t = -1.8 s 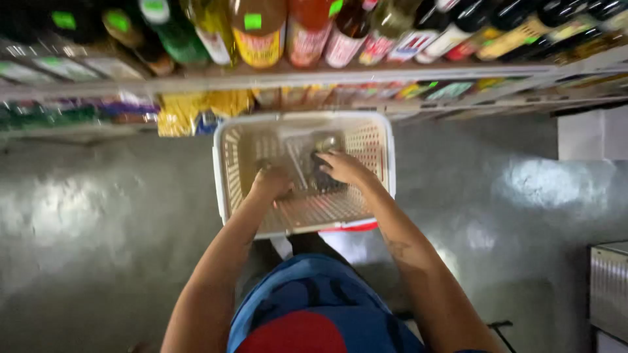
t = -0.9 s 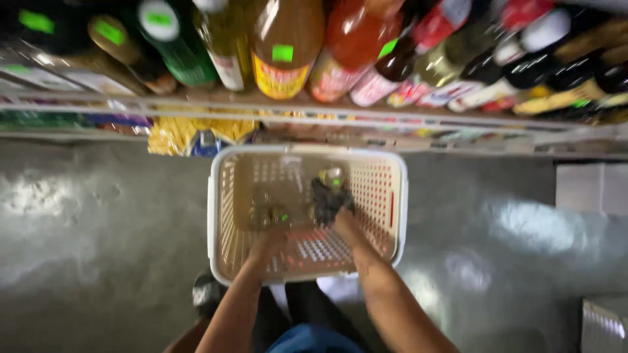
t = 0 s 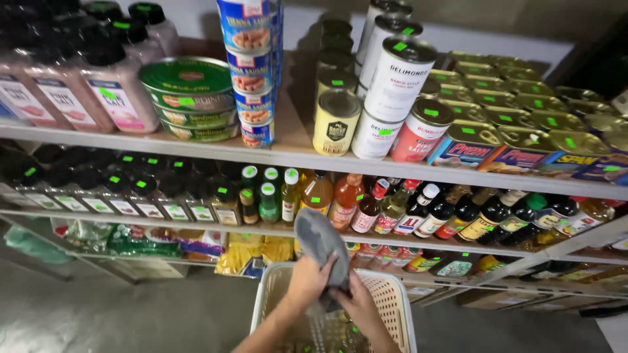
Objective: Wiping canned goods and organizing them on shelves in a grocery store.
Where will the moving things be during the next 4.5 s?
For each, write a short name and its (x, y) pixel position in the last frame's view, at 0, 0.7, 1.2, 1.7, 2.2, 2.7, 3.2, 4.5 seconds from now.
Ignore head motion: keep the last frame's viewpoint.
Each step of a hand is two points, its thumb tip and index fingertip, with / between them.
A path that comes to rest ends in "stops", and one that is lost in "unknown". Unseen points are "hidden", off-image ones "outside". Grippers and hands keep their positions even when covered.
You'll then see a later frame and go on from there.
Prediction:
gray cleaning cloth: (323, 247) (332, 156) (315, 154) (305, 108) (314, 138) (361, 290) outside (368, 340)
left hand: (331, 259)/(326, 262) (307, 87)/(315, 92) (309, 88)/(313, 97) (294, 149)/(291, 127) (292, 159)/(280, 127) (350, 292)/(350, 281) outside outside/(350, 313)
right hand: (336, 295)/(343, 266) (314, 151)/(324, 138) (315, 146)/(325, 126) (307, 133)/(304, 137) (322, 137)/(322, 134) (361, 302)/(368, 290) outside (344, 325)/(359, 316)

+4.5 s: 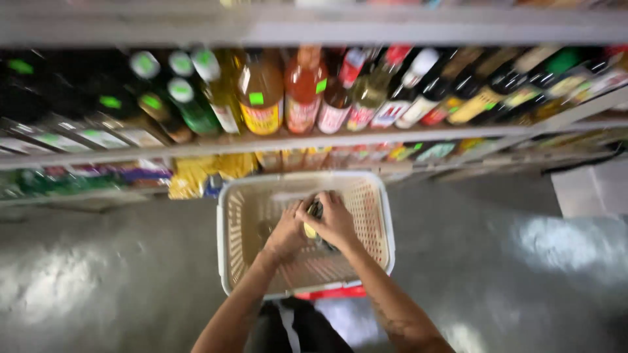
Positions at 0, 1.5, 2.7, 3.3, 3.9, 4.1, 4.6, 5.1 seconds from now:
gray cleaning cloth: (326, 227) (80, 73) (185, 115) (209, 92) (267, 126) (279, 134) (157, 103) (191, 73)
cream-labeled corned beef can: (312, 220) (102, 147) hidden (221, 140) (199, 80) (203, 90) (173, 83) (143, 75)
left hand: (314, 248)/(309, 202) (106, 167)/(121, 82) (147, 77)/(197, 75) (209, 95)/(205, 95) (179, 89)/(154, 14) (209, 83)/(154, 25) (232, 156)/(178, 71) (162, 76)/(136, 35)
right hand: (298, 217)/(315, 205) (109, 108)/(116, 99) (189, 139)/(202, 63) (229, 93)/(227, 105) (303, 84)/(267, 69) (291, 80)/(267, 67) (132, 86)/(146, 62) (181, 28)/outside

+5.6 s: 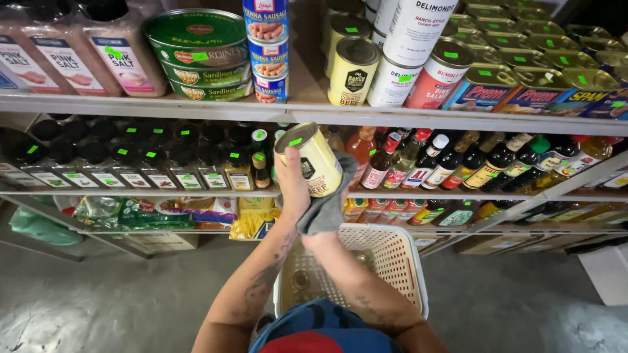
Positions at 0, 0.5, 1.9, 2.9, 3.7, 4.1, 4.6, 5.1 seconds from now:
gray cleaning cloth: (329, 204) (354, 172) (335, 173) (331, 99) (326, 137) (333, 146) (333, 148) (389, 179)
cream-labeled corned beef can: (311, 160) (307, 173) (344, 116) (311, 70) (313, 49) (314, 49) (313, 42) hidden
cream-labeled corned beef can: (365, 281) (365, 281) (365, 281) (365, 281) (365, 281) (365, 281) (365, 281) (361, 297)
left hand: (288, 149)/(290, 137) (271, 152)/(302, 135) (339, 162)/(304, 84) (309, 96)/(288, 75) (304, 84)/(302, 76) (308, 81)/(306, 67) (310, 85)/(306, 64) (378, 205)/(369, 171)
right hand: (356, 178)/(331, 161) (349, 148)/(342, 134) (316, 142)/(364, 98) (311, 100)/(335, 87) (312, 100)/(319, 72) (319, 105)/(326, 67) (321, 102)/(326, 64) (375, 182)/(388, 162)

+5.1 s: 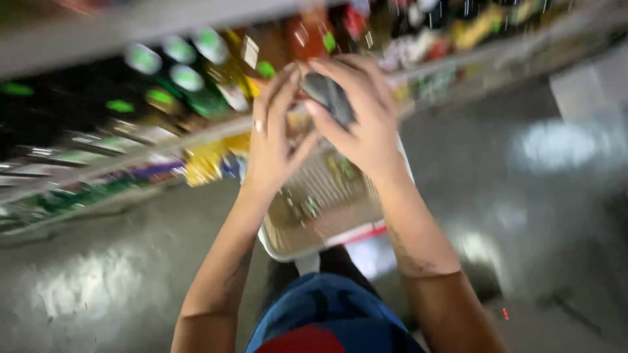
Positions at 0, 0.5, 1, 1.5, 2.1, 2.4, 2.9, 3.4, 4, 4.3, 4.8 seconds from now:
gray cleaning cloth: (329, 96) (350, 206) (347, 213) (359, 177) (297, 146) (216, 147) (211, 135) (286, 143) (264, 138) (261, 110) (256, 104)
cream-labeled corned beef can: (335, 219) (339, 215) (341, 214) (336, 174) (289, 165) (201, 127) (188, 123) (237, 98) (227, 135) (217, 119) (211, 109)
left hand: (323, 133)/(299, 86) (348, 202)/(348, 200) (338, 223)/(334, 210) (343, 194)/(331, 165) (307, 178)/(274, 137) (205, 137)/(203, 123) (181, 111)/(207, 108) (280, 111)/(223, 63) (281, 158)/(221, 100) (243, 130)/(197, 89) (208, 118)/(190, 86)
right hand: (310, 105)/(319, 67) (346, 184)/(352, 178) (342, 207)/(355, 189) (346, 182)/(344, 152) (278, 117)/(286, 111) (217, 148)/(224, 85) (180, 169)/(164, 116) (296, 80)/(295, 76) (281, 172)/(285, 148) (279, 135)/(273, 127) (240, 126)/(235, 94)

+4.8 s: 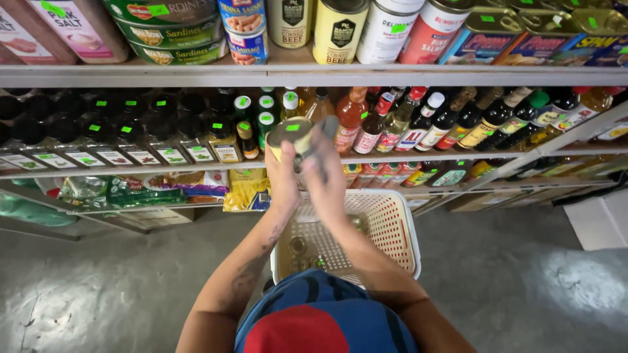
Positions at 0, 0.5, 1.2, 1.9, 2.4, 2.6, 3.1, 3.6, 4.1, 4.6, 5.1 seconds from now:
gray cleaning cloth: (319, 145) (334, 188) (337, 181) (347, 183) (333, 146) (332, 129) (318, 149) (327, 141) (325, 140) (323, 149) (344, 120)
cream-labeled corned beef can: (291, 142) (293, 147) (307, 161) (301, 157) (306, 149) (314, 159) (295, 153) (300, 154) (296, 142) (291, 144) (320, 79)
left hand: (289, 147)/(278, 129) (284, 147)/(270, 124) (299, 147)/(297, 134) (291, 137)/(284, 127) (304, 142)/(295, 130) (311, 145)/(300, 127) (311, 146)/(292, 132) (297, 141)/(292, 126) (313, 144)/(290, 123) (293, 153)/(270, 120) (283, 85)/(291, 18)
right hand: (306, 156)/(308, 137) (341, 163)/(342, 168) (329, 130)/(324, 133) (344, 147)/(338, 146) (325, 149)/(332, 122) (345, 139)/(333, 120) (311, 160)/(321, 131) (303, 156)/(321, 130) (311, 152)/(328, 117) (335, 146)/(336, 135) (308, 130)/(337, 92)

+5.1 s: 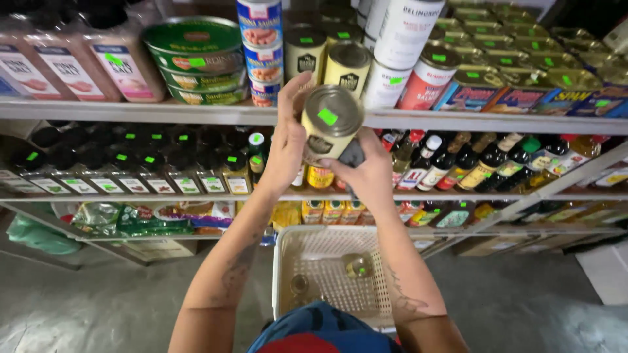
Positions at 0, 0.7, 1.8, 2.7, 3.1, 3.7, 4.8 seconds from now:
gray cleaning cloth: (350, 157) (337, 100) hidden hidden hidden hidden hidden
cream-labeled corned beef can: (330, 122) (316, 68) (310, 69) (307, 66) (306, 61) (304, 54) (304, 50)
left hand: (299, 128)/(307, 73) (330, 96)/(296, 45) (313, 93)/(291, 80) (306, 92)/(293, 89) (303, 88)/(292, 78) (299, 86)/(286, 69) (306, 97)/(294, 75)
right hand: (318, 165)/(344, 133) (320, 97)/(343, 80) (321, 97)/(330, 91) (322, 100)/(320, 79) (320, 102)/(319, 85) (321, 98)/(315, 76) (319, 97)/(315, 70)

